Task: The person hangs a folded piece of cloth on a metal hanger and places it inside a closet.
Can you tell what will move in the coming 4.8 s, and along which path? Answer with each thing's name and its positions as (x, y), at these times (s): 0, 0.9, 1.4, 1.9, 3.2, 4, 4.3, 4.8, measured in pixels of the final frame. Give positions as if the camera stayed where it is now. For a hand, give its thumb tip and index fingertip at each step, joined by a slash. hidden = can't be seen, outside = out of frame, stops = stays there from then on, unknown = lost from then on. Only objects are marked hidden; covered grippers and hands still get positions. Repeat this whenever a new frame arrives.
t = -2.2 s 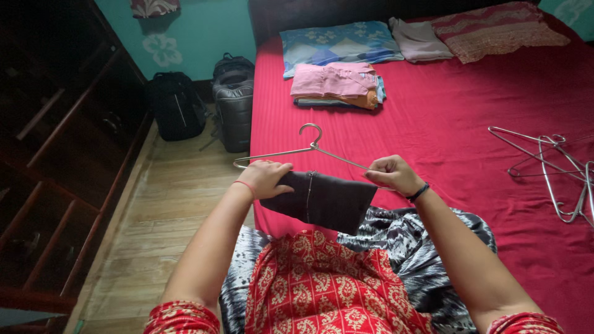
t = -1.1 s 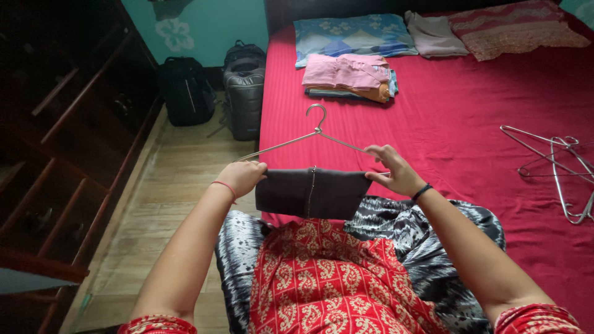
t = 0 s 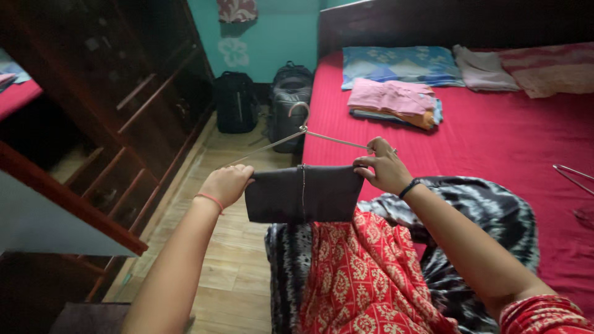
silver metal hanger: (304, 134) (213, 139) (191, 151) (188, 140) (173, 82) (98, 185) (13, 245) outside
folded black cloth: (303, 194) (234, 183) (216, 193) (207, 167) (191, 101) (127, 207) (52, 277) outside
left hand: (252, 180)/(246, 176) (182, 198)/(177, 194) (164, 213)/(160, 210) (166, 191)/(162, 189) (146, 133)/(140, 131) (57, 263)/(43, 262) outside outside
right hand: (357, 172)/(356, 165) (269, 148)/(266, 142) (247, 154)/(242, 149) (239, 140)/(235, 138) (230, 77)/(222, 65) (174, 158)/(163, 146) (106, 195)/(115, 191) outside

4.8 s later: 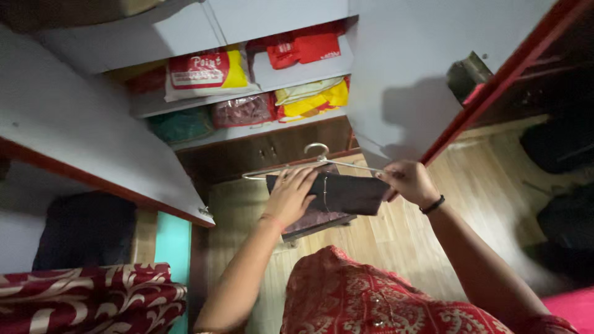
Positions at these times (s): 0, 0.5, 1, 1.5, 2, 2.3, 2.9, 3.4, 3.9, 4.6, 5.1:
silver metal hanger: (323, 161) (281, 151) (273, 144) (263, 143) (254, 146) (259, 151) (253, 120) (243, 115) (245, 101) (234, 70) (213, 29)
folded black cloth: (329, 194) (312, 185) (302, 178) (299, 186) (282, 190) (295, 198) (284, 165) (269, 162) (267, 150) (256, 136) (236, 113)
left hand: (314, 197)/(315, 172) (308, 167)/(306, 161) (310, 167)/(300, 153) (311, 169)/(298, 154) (325, 150)/(319, 139) (333, 159)/(319, 145) (218, 186)/(214, 180) (199, 181)/(195, 169) (187, 160)/(175, 143) (167, 134)/(170, 130) (138, 105)/(142, 99)
right hand: (382, 176)/(384, 180) (345, 146)/(348, 146) (335, 132)/(336, 131) (326, 132)/(327, 131) (322, 131)/(321, 130) (322, 136)/(321, 135) (315, 107)/(315, 105) (306, 104)/(307, 104) (309, 92)/(310, 93) (300, 68)/(301, 71) (288, 40)/(290, 41)

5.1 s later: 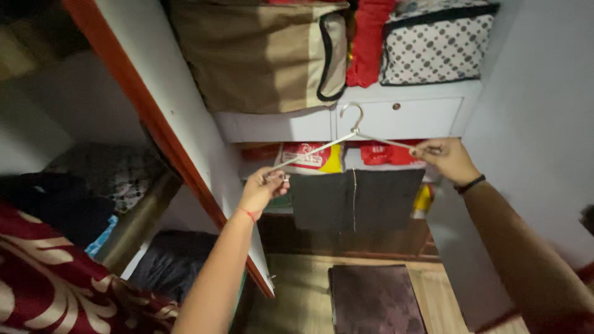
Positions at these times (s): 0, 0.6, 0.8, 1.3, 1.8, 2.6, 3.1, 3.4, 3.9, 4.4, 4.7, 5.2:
silver metal hanger: (355, 135) (367, 119) (365, 107) (378, 58) outside outside outside outside outside outside outside outside
folded black cloth: (355, 199) (365, 189) (364, 180) (377, 142) (386, 80) outside outside outside outside outside outside outside
left hand: (280, 177)/(282, 173) (281, 154)/(284, 157) (283, 142)/(284, 141) (310, 97)/(307, 97) (328, 22)/(323, 25) outside outside outside outside outside outside outside
right hand: (415, 153)/(414, 153) (433, 140)/(432, 141) (431, 127)/(430, 128) (442, 81)/(448, 79) (452, 14)/(460, 14) outside outside outside outside outside outside outside

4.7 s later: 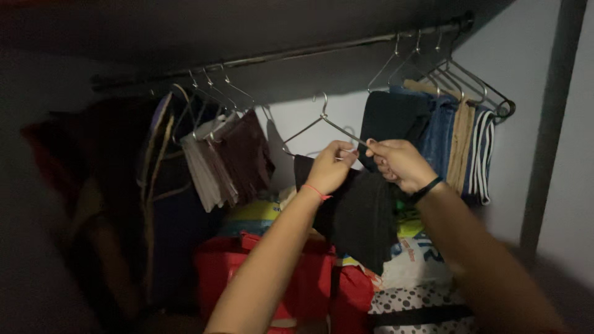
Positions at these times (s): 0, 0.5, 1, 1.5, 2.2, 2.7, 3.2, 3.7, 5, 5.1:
silver metal hanger: (324, 119) (308, 116) (311, 103) (319, 86) (319, 79) (319, 64) (314, 69) (311, 73) (310, 77) (310, 78)
folded black cloth: (351, 209) (340, 207) (335, 196) (346, 177) (340, 174) (337, 162) (332, 161) (322, 160) stops
left hand: (354, 156)/(349, 150) (353, 152)/(348, 143) (354, 168)/(350, 158) (347, 141)/(338, 128) (348, 115)/(326, 112) (337, 101)/(328, 94) (323, 92)/(323, 87) (313, 103)/(320, 102) (326, 124)/(324, 117) (324, 123)/(320, 115)
right hand: (372, 142)/(372, 155) (354, 145)/(352, 154) (350, 137)/(347, 145) (347, 124)/(344, 127) (336, 115)/(332, 116) (333, 98)/(327, 99) (325, 90)/(319, 93) (328, 103)/(319, 103) (329, 134)/(322, 126) (327, 134)/(323, 126)

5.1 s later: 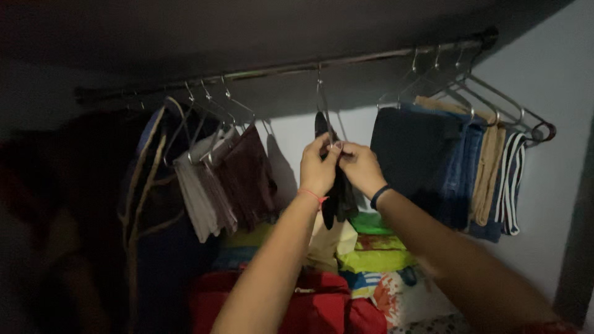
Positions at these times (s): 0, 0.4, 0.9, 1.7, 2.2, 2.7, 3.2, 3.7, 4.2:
silver metal hanger: (321, 95) (326, 101) (328, 102) (328, 96) (325, 95) (325, 94) (324, 94) (315, 96) (304, 97)
folded black cloth: (334, 190) (338, 188) (341, 189) (339, 184) (338, 185) (332, 185) (335, 187) (326, 188) (316, 189)
left hand: (338, 145)/(332, 135) (337, 146)/(328, 138) (337, 144)/(332, 139) (324, 126)/(310, 120) (339, 124)/(321, 123) (335, 123)/(322, 117) (334, 124)/(322, 117) (322, 126)/(314, 118) (308, 125)/(301, 120)
right hand: (339, 156)/(334, 148) (341, 157)/(335, 147) (340, 150)/(331, 144) (329, 129)/(325, 126) (332, 134)/(321, 125) (323, 127)/(314, 124) (321, 128)/(314, 123) (310, 128)/(306, 125) (295, 129)/(294, 131)

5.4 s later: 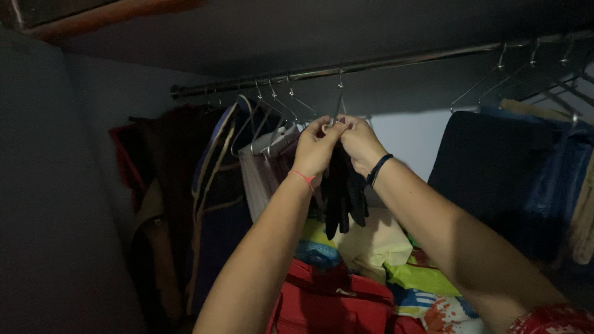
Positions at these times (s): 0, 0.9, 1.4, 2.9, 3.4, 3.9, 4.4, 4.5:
silver metal hanger: (340, 96) (321, 98) (311, 99) (313, 109) (321, 115) stops
folded black cloth: (343, 188) (329, 186) (321, 184) (325, 176) (332, 171) (339, 168) stops
left hand: (341, 125)/(330, 118) (319, 125)/(311, 120) (309, 125)/(303, 122) (306, 182)/(317, 176) (318, 196)/(329, 192) (335, 231)/(323, 206) (315, 235)/(314, 211) (319, 240)/(315, 212)
right hand: (327, 127)/(327, 130) (305, 127)/(306, 132) (297, 128)/(301, 133) (322, 190)/(337, 164) (334, 208)/(343, 168) (359, 209)/(346, 177) (352, 210)/(346, 175) (346, 213)/(342, 177)

